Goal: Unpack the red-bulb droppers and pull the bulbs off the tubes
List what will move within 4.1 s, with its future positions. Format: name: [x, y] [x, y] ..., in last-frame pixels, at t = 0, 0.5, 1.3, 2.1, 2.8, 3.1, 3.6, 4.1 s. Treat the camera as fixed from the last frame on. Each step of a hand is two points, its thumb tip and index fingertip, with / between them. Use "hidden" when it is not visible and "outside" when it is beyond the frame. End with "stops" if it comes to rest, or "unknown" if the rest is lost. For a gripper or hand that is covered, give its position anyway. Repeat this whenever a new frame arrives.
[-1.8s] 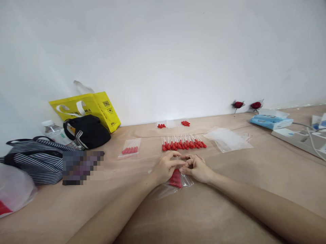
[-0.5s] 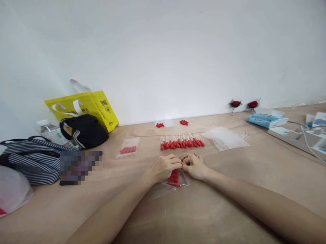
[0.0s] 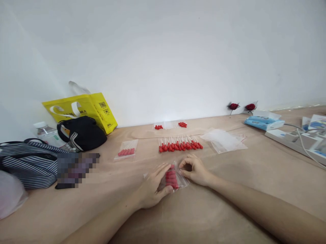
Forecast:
clear zip bag: [168, 179] [170, 177] [170, 178] [170, 178] [172, 177] [171, 177] [169, 172] [169, 173]
bunch of red-bulb droppers: hidden hidden hidden [177, 175] [187, 172] [193, 163] [210, 138] [201, 142]
left hand: [171, 186]/[173, 165] [174, 186]/[175, 164] [169, 183]/[172, 167] [169, 182]/[173, 168] [169, 182]/[171, 167] [168, 181]/[170, 166] [165, 179]/[166, 163] [165, 179]/[166, 163]
right hand: [181, 172]/[181, 171] [181, 186]/[181, 174] [179, 188]/[174, 172] [180, 181]/[178, 178] [188, 178]/[184, 175] [197, 167]/[193, 163] [208, 139]/[208, 136] [199, 144]/[199, 137]

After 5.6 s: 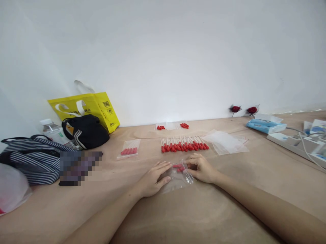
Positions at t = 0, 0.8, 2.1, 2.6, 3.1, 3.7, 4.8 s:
clear zip bag: [175, 179] [175, 181] [173, 183] [167, 178] [169, 179] [194, 142] [220, 141]
bunch of red-bulb droppers: [178, 167] [183, 173] [176, 162] [157, 147] [155, 147] [157, 147] [159, 148]
left hand: [170, 178]/[175, 165] [171, 182]/[175, 168] [179, 157]/[178, 160] [163, 143]/[159, 144] [159, 140]/[158, 143] [159, 144]/[157, 148] [146, 151]/[145, 150]
right hand: [184, 173]/[182, 169] [186, 178]/[187, 177] [177, 173]/[178, 165] [178, 172]/[188, 174] [182, 167]/[187, 171] [208, 139]/[212, 135] [208, 145]/[210, 145]

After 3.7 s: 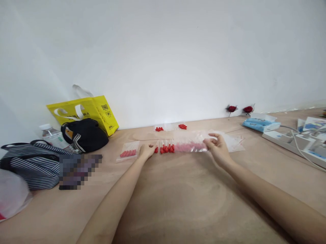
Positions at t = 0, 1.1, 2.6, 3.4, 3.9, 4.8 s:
clear zip bag: [192, 143] [217, 141] [225, 147] stops
clear zip bag: [128, 151] [129, 150] [163, 175] [169, 175] [168, 178] [170, 178]
left hand: [158, 146]/[156, 150] [145, 153]/[145, 152] [176, 187]/[178, 173] [184, 179]/[182, 164] [179, 168]/[184, 172] [173, 170]/[178, 160]
right hand: [205, 140]/[209, 136] [206, 145]/[208, 145] [186, 171]/[186, 172] [187, 177]/[183, 176] [188, 169]/[183, 173] [190, 174]/[186, 177]

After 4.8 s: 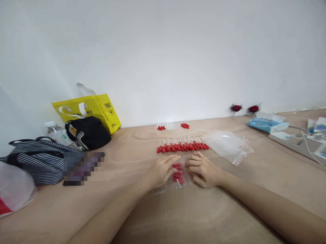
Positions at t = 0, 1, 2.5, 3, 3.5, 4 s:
clear zip bag: [172, 178] [172, 173] [171, 173] [168, 172] [168, 173] [163, 175]
bunch of red-bulb droppers: hidden [177, 172] [184, 172] [191, 168] [208, 150] [176, 159]
left hand: [175, 169]/[180, 160] [170, 174]/[172, 163] [169, 174]/[172, 167] [164, 176]/[167, 166] [164, 176]/[167, 164] [178, 158]/[181, 162]
right hand: [192, 174]/[188, 176] [181, 180]/[177, 170] [183, 177]/[184, 174] [193, 172]/[190, 168] [207, 154]/[207, 152] [184, 170]/[176, 170]

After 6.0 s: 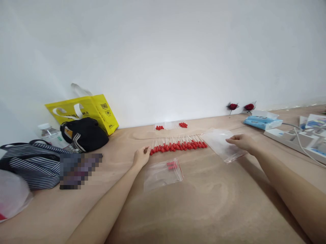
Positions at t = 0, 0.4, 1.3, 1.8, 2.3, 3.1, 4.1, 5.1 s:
clear zip bag: [162, 175] [162, 175] [170, 175] [172, 176] [171, 175] [143, 170] [130, 161] [126, 156]
bunch of red-bulb droppers: [170, 166] [170, 166] [178, 169] [184, 171] [193, 163] [183, 143] hidden hidden
left hand: [150, 148]/[151, 148] [149, 147]/[148, 144] [179, 178]/[180, 163] [179, 179]/[178, 164] [176, 179]/[177, 163] [163, 170]/[157, 164] [141, 163]/[144, 162] [167, 173]/[172, 164]
right hand: [226, 140]/[230, 143] [232, 134]/[238, 135] [181, 175]/[181, 168] [185, 178]/[186, 169] [193, 166]/[195, 163] [184, 140]/[181, 140] [192, 160]/[192, 161] [203, 151]/[198, 146]

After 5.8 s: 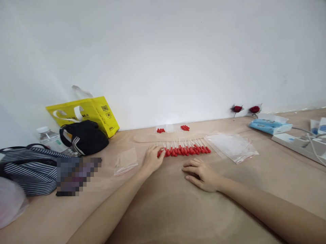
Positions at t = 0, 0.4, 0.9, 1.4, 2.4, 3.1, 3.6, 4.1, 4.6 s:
red dropper bulb: [159, 153] [162, 149] [175, 169] [177, 169] [178, 172] [174, 171] [158, 164] [168, 164] [168, 164]
clear dropper tube: hidden hidden [167, 171] [186, 169] [188, 172] [189, 169] [186, 161] [185, 167] [185, 167]
left hand: [165, 152]/[165, 150] [166, 148]/[164, 152] [174, 170]/[172, 171] [178, 172]/[180, 167] [176, 172]/[176, 178] [174, 171]/[175, 176] [160, 165]/[160, 163] [157, 160]/[156, 158] [154, 159]/[154, 156]
right hand: [188, 179]/[182, 173] [188, 178]/[182, 173] [189, 172]/[185, 163] [185, 168]/[186, 169] [185, 173]/[181, 172] [190, 170]/[186, 170] [193, 166]/[186, 166] [183, 178]/[180, 168] [196, 166]/[192, 165]

